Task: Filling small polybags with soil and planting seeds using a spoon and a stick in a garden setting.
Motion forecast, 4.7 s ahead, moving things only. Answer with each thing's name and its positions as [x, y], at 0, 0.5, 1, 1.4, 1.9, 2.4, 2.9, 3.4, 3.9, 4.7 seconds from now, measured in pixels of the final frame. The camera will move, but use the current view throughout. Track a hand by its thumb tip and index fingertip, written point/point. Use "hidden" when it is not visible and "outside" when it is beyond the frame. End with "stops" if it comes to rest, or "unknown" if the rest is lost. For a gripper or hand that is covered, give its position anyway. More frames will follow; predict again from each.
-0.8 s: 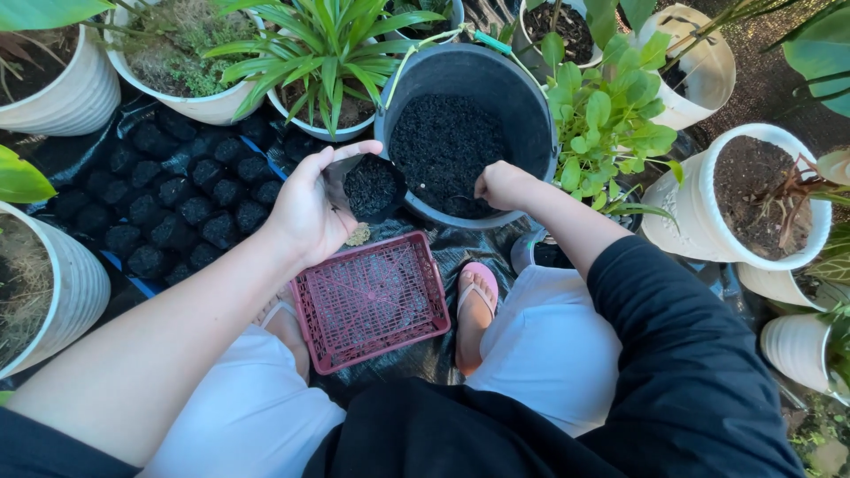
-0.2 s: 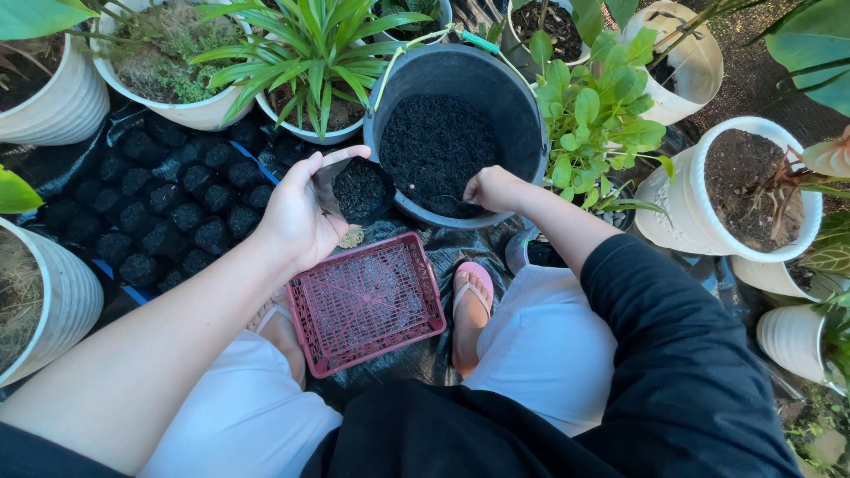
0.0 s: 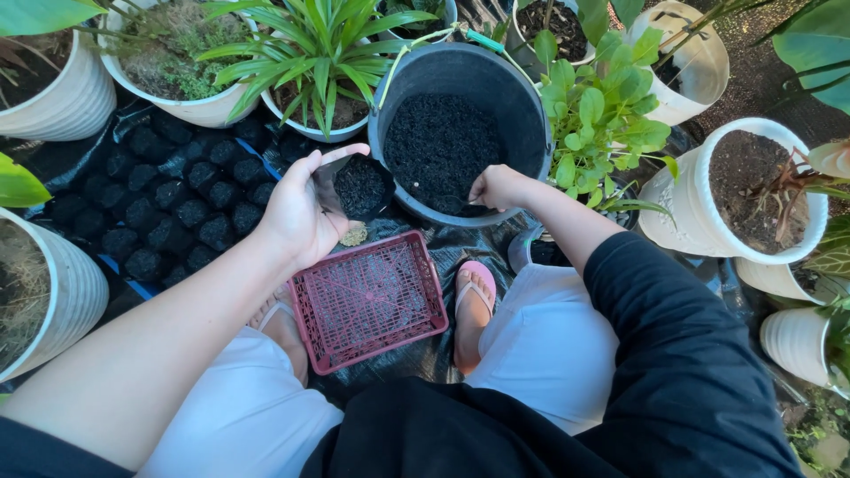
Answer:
small black polybag with soil: [357, 187] [360, 177] [377, 158] [395, 157] [391, 180] [380, 190] [357, 186] stops
metal spoon: [458, 203] [469, 170] [457, 144] [424, 128] [424, 152] [410, 192] [487, 138] [487, 169] [457, 192] [463, 205]
left hand: [322, 151]/[363, 141] [326, 149]/[362, 142] [337, 130]/[375, 130] [358, 130]/[395, 135] [360, 145]/[394, 153] [347, 154]/[387, 155] [315, 148]/[359, 155] [308, 146]/[354, 156] [316, 150]/[361, 160] [322, 154]/[361, 163]
right hand: [481, 203]/[472, 203] [500, 170]/[493, 169] [491, 144]/[484, 142] [473, 143]/[462, 144] [495, 165]/[463, 159] [454, 192]/[451, 197] [521, 155]/[513, 150] [521, 180]/[503, 175] [482, 204]/[467, 195] [487, 201]/[481, 203]

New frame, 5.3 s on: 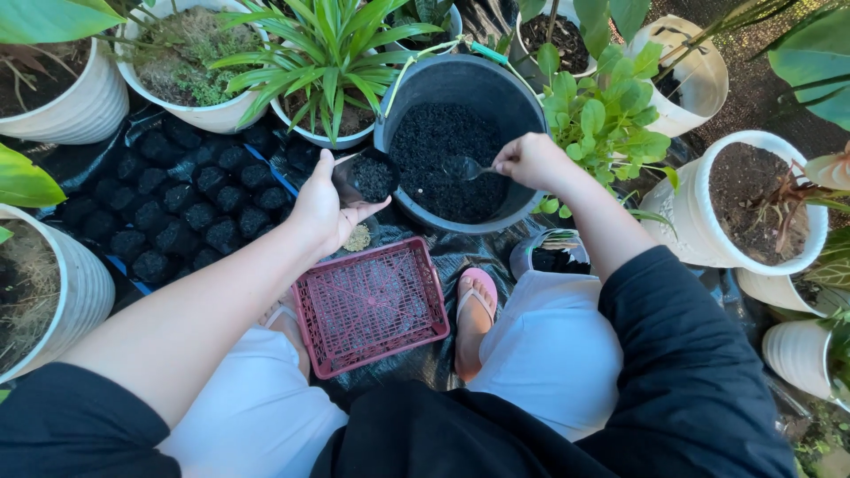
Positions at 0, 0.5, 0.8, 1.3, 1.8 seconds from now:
small black polybag with soil: [365, 178] [383, 174] [389, 172] [380, 176] [378, 177]
metal spoon: [475, 170] [443, 155] [418, 147] [411, 158] [420, 176]
left hand: [329, 147]/[357, 158] [347, 147]/[380, 151] [351, 149]/[385, 156] [345, 145]/[386, 162] [342, 149]/[382, 149]
right hand: [500, 170]/[497, 169] [482, 160]/[477, 156] [467, 167]/[453, 159] [474, 174]/[445, 164] [472, 189]/[464, 178]

